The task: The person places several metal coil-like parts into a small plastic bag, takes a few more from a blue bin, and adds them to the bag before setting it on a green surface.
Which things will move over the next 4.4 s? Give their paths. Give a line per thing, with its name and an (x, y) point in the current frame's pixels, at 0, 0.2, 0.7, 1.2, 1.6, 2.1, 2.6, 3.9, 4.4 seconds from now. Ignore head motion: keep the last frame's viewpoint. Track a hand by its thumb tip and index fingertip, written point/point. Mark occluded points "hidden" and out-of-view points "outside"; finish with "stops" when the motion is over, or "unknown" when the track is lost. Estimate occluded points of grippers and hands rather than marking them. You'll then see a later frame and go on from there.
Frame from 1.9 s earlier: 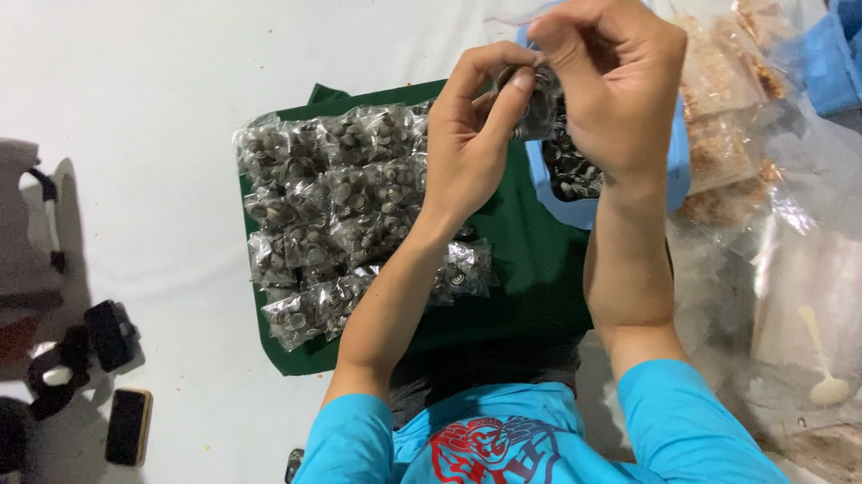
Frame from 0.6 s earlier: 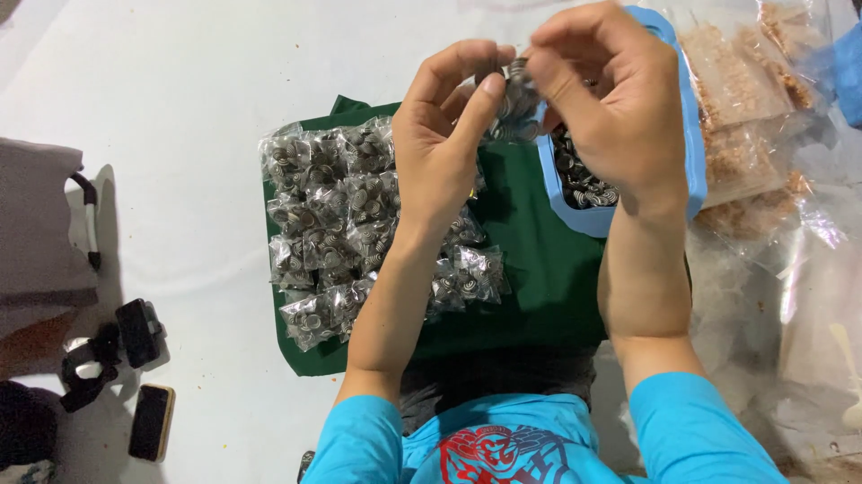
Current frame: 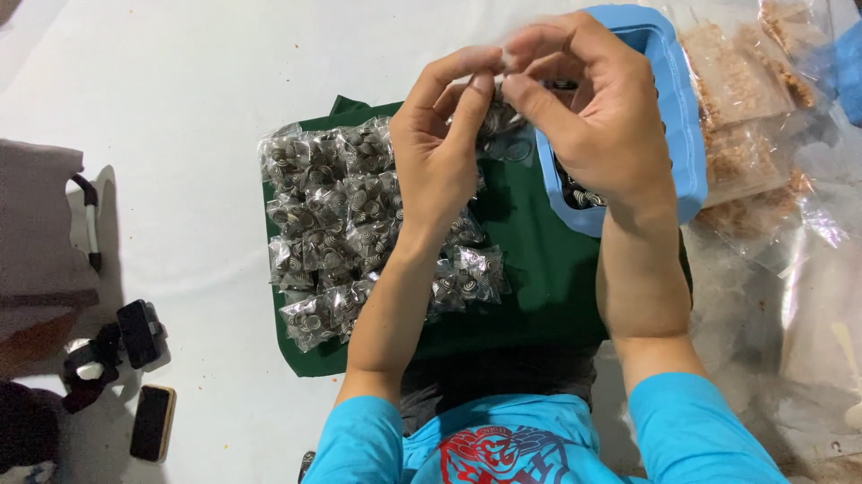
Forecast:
small clear bag filled with coil parts: (506, 118) (511, 118) (526, 100) (560, 146) (455, 176) (430, 225) (431, 232) (458, 227) (458, 227)
left hand: (485, 83)/(495, 60) (469, 97)/(493, 94) (469, 106)/(483, 84) (486, 144)/(496, 140) (439, 224)/(420, 177) (403, 260)/(365, 236) (400, 262)/(383, 236) (538, 393)/(536, 358) (509, 385)/(508, 351)
right hand: (509, 76)/(512, 51) (569, 87)/(520, 75) (550, 78)/outside (554, 135)/(550, 104) (447, 173)/(437, 135) (431, 231)/(423, 217) (423, 234)/(423, 224) (660, 318)/(685, 305) (653, 313)/(664, 307)

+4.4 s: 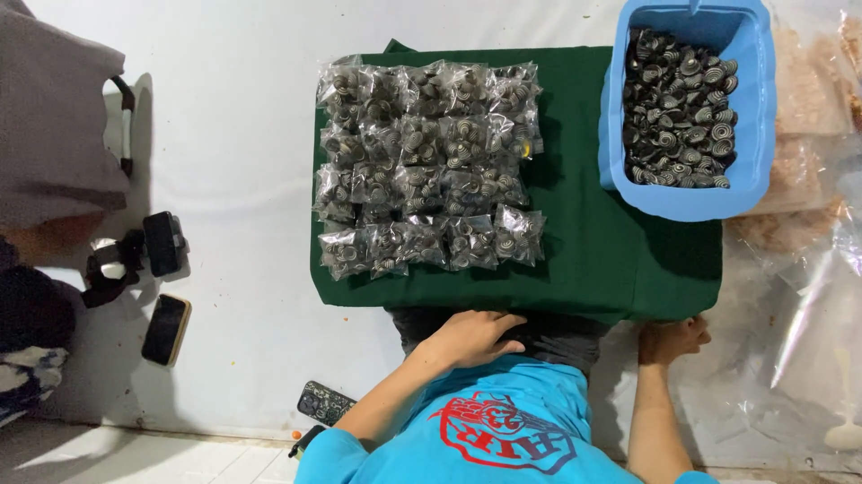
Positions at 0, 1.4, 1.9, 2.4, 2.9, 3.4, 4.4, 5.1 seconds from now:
small clear zip bag: hidden hidden hidden (794, 324) (781, 295) (754, 235) (646, 140) (724, 107)
left hand: (521, 348)/(523, 318) (530, 384)/(556, 365) (533, 376)/(557, 365) (555, 391)/(577, 382) (635, 371)/(661, 351) (734, 273)/(741, 216) (620, 179)/(616, 157) (681, 159)/(670, 119)
right hand: (663, 310)/(676, 306) (723, 306)/(719, 305) (752, 314)/(742, 303) (827, 306)/(824, 304) outside (839, 182)/(834, 191) (791, 290)/(788, 286) (721, 165)/(806, 76)

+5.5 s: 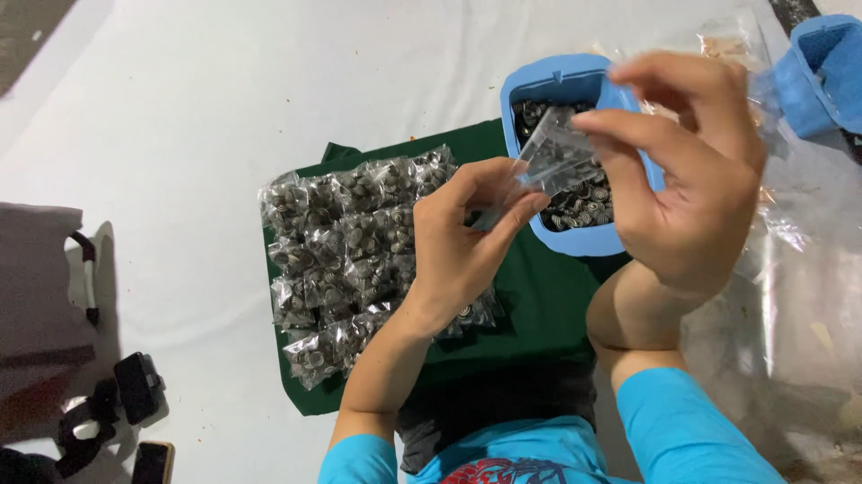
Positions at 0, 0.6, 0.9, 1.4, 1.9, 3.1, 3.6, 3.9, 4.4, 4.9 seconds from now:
small clear zip bag: (541, 161) (515, 154) (514, 158) (509, 152) (508, 153) (514, 148) (490, 144) (522, 139) (535, 139) (538, 140)
left hand: (540, 203)/(524, 166) (525, 183)/(506, 145) (530, 186)/(518, 146) (526, 191)/(537, 129) (506, 183)/(517, 131) (498, 201)/(502, 154) (533, 175)/(504, 146) (560, 193)/(531, 155) (576, 202)/(555, 161) (578, 193)/(559, 159)
right hand: (601, 113)/(579, 118) (514, 170)/(535, 122) (538, 155)/(528, 147) (510, 189)/(493, 192) (499, 194)/(521, 159) (504, 208)/(482, 164) (600, 30)/(596, 30) (565, 176)/(557, 144) (563, 177)/(562, 162) (592, 140)/(579, 117)

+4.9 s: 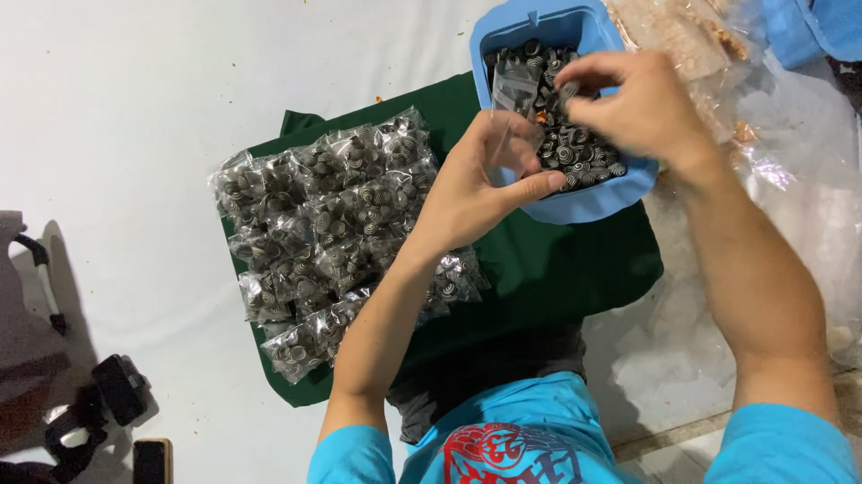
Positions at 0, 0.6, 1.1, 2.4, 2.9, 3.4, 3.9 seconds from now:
small clear zip bag: (509, 118) (527, 126) (532, 134) (532, 141) (487, 112) (490, 113) (512, 108)
few dark spiral coil parts: (568, 97) (608, 54) (574, 86) (559, 113) hidden hidden hidden
few dark spiral coil parts: hidden hidden hidden hidden hidden (558, 137) (592, 92)
left hand: (557, 179)/(534, 138) (569, 175)/(542, 130) (577, 179)/(550, 130) (575, 181)/(554, 145) (538, 146)/(516, 105) (537, 152)/(527, 107) (552, 161)/(546, 121)
right hand: (569, 105)/(555, 79) (615, 58)/(603, 24) (577, 90)/(568, 57) (554, 127)/(547, 95) (548, 186)/(535, 152) (556, 144)/(550, 125) (601, 71)/(578, 85)

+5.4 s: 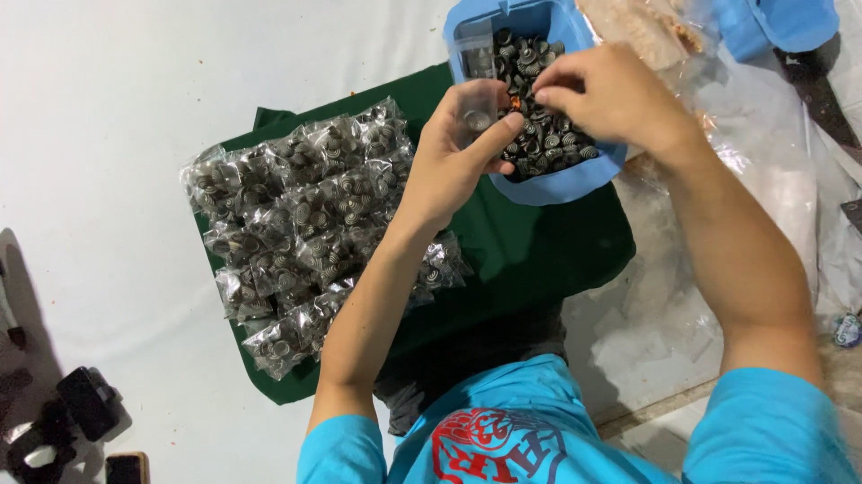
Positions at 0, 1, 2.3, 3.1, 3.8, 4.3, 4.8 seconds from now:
small clear zip bag: (475, 83) (499, 95) (492, 102) (475, 83) (496, 112) stops
left hand: (517, 121)/(509, 89) (532, 143)/(528, 100) (531, 146)/(523, 101) (513, 131)/(506, 77) (526, 154)/(523, 99) (521, 146)/(522, 100) (517, 144)/(521, 103)
right hand: (537, 95)/(534, 90) (565, 61)/(564, 55) (577, 43)/(574, 40) (520, 128)/(520, 140) (569, 41)/(566, 35) (551, 87)/(535, 59) (541, 106)/(548, 101)

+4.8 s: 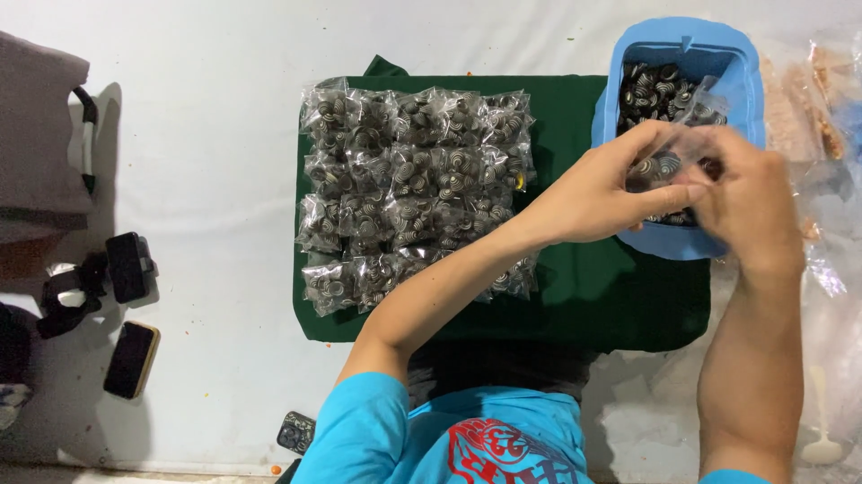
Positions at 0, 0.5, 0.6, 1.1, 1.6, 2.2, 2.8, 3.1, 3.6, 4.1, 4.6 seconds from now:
small clear zip bag: (673, 148) (679, 170) (678, 171) (682, 161) (676, 157) (680, 155) (689, 166) (682, 143) (678, 143) (696, 169) (696, 175)
few dark spiral coil parts: hidden hidden hidden hidden hidden hidden hidden hidden hidden (787, 131) (743, 112)
left hand: (696, 192)/(702, 151) (705, 218)/(714, 167) (705, 219)/(715, 168) (707, 208)/(723, 163) (700, 200)/(711, 158) (699, 200)/(711, 153) (705, 222)/(720, 175) (701, 196)/(714, 152) (669, 120)/(715, 133) (673, 134)/(725, 165) (668, 131)/(744, 175)
right hand: (692, 159)/(699, 156) (706, 143)/(727, 125) (708, 138)/(711, 131) (755, 138)/(739, 118) (670, 203)/(685, 224) (762, 134)/(769, 113) (826, 133)/(830, 115) (731, 152)/(716, 125) (683, 180)/(674, 166) (765, 131)/(781, 99) (748, 159)/(726, 137)

